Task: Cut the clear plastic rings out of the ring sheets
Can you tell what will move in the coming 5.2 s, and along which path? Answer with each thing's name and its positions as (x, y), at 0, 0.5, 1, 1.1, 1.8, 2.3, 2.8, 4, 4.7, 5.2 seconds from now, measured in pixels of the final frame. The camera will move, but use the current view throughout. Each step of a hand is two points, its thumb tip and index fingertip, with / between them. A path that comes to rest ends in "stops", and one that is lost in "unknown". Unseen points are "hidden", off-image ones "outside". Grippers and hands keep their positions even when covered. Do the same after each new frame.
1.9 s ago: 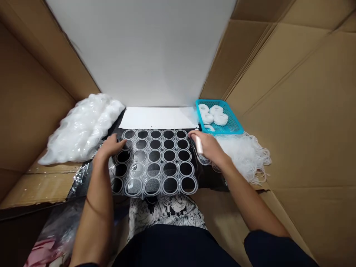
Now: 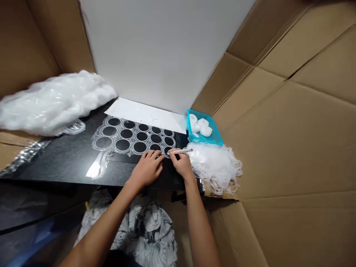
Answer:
white craft knife: (181, 151) (179, 151) (167, 159) (167, 159) (181, 152) (176, 155) (177, 148) (178, 121) (192, 130) (216, 177)
thin clear plastic ring: (169, 152) (169, 152) (169, 152) (169, 152) (169, 152) (169, 152) (169, 152) (171, 135) (166, 145) (153, 186)
left hand: (160, 163)/(165, 157) (160, 164)/(166, 156) (162, 164)/(168, 155) (162, 163)/(168, 155) (162, 163)/(166, 157) (163, 164)/(166, 155) (163, 165)/(166, 155) (163, 164)/(165, 159) (147, 151)/(157, 147) (146, 171)/(166, 162)
right hand: (170, 150)/(167, 152) (169, 151)/(166, 152) (165, 155)/(161, 150) (165, 154)/(160, 150) (169, 151)/(165, 152) (168, 153)/(163, 153) (169, 146)/(164, 146) (177, 121)/(174, 123) (171, 137)/(166, 139) (182, 174)/(173, 172)

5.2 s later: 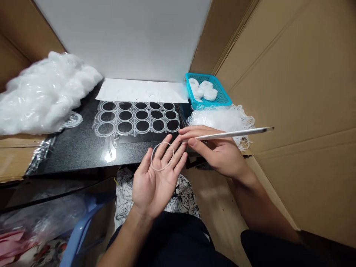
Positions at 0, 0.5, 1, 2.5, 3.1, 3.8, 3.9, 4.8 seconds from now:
white craft knife: (229, 134) (270, 148) (282, 157) (191, 168) (198, 142) (185, 131) (184, 126) (170, 124)
thin clear plastic ring: (162, 156) (162, 161) (166, 168) (176, 162) hidden hidden hidden hidden
left hand: (153, 145)/(171, 133) (147, 146)/(174, 133) (154, 150)/(181, 134) (168, 149)/(180, 151) (155, 138)/(157, 135) (149, 139)/(151, 132) (151, 139)/(152, 128) (153, 145)/(155, 135)
right hand: (189, 139)/(179, 139) (223, 138)/(211, 136) (231, 143)/(223, 139) (178, 151)/(172, 150) (189, 130)/(184, 127) (180, 125)/(174, 117) (176, 117)/(170, 108) (160, 124)/(157, 130)

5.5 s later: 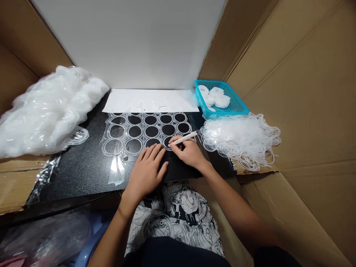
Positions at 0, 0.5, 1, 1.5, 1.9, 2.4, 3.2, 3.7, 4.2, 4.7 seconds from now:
white craft knife: (184, 139) (179, 151) (180, 145) (182, 140) (180, 142) (178, 145) (189, 127) (189, 142) (189, 142) (182, 158)
right hand: (171, 144)/(169, 145) (170, 148)/(164, 149) (169, 145)/(163, 147) (169, 144)/(165, 147) (169, 145)/(164, 147) (175, 140)/(169, 134) (176, 133)/(171, 136) (175, 145)/(170, 147) (176, 145)/(171, 147) (175, 150)/(168, 146)

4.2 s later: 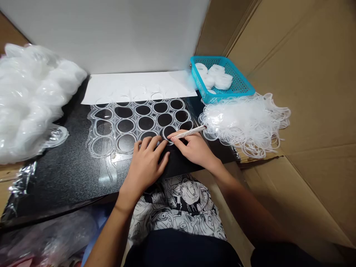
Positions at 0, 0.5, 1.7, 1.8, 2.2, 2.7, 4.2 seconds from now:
white craft knife: (187, 133) (180, 152) (184, 129) (184, 129) (183, 134) (178, 148) (183, 129)
left hand: (167, 152)/(168, 142) (167, 152)/(168, 143) (166, 156)/(167, 146) (166, 156)/(167, 147) (167, 156)/(171, 146) (168, 157)/(169, 145) (165, 159)/(168, 149)
right hand: (173, 137)/(167, 140) (172, 143)/(164, 139) (169, 136)/(164, 139) (169, 136)/(165, 140) (168, 139)/(164, 142) (168, 143)/(162, 144) (167, 136)/(161, 138)

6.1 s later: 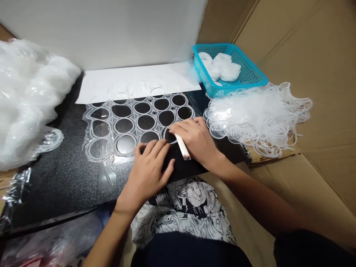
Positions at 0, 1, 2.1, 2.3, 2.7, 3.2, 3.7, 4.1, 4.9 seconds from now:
white craft knife: (182, 147) (183, 146) (206, 66) (207, 81) (209, 127) (263, 152) (253, 155) (241, 178) (217, 185)
thin clear plastic ring: (170, 135) (170, 135) (197, 83) (179, 110) (167, 159) (163, 163) (162, 166) (165, 169) (170, 174)
left hand: (172, 158)/(173, 146) (170, 160)/(171, 147) (170, 159)/(170, 148) (163, 155)/(160, 140) (150, 147)/(171, 131) (142, 150)/(168, 131) (138, 151)/(166, 129) (142, 151)/(171, 131) (152, 153)/(179, 136)
right hand: (174, 132)/(168, 133) (170, 139)/(165, 139) (196, 78)/(193, 83) (180, 98)/(179, 105) (175, 142)/(168, 145) (215, 141)/(199, 138) (210, 147)/(197, 141) (211, 152)/(206, 133) (185, 166)/(178, 159)

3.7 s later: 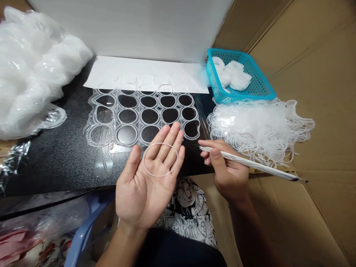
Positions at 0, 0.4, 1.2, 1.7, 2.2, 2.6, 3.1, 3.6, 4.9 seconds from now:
white craft knife: (249, 163) (235, 182) (212, 185) (216, 189) (220, 189) (290, 119) (271, 138) (255, 134) (167, 126)
thin clear plastic ring: (161, 159) (164, 163) (168, 168) (170, 171) (173, 174) (248, 111) hidden hidden hidden
left hand: (139, 142)/(169, 125) (143, 142)/(175, 128) (152, 145)/(182, 133) (151, 148)/(185, 136) (153, 149)/(188, 136) (166, 150)/(173, 136) (173, 157)/(176, 151) (169, 167)/(173, 162) (143, 160)/(149, 145)
right hand: (209, 149)/(198, 141) (209, 154)/(209, 135) (183, 163)/(178, 155) (184, 162)/(184, 155) (186, 159)/(185, 148) (251, 102)/(255, 94) (259, 122)/(257, 114) (245, 124)/(242, 112) (147, 136)/(146, 138)

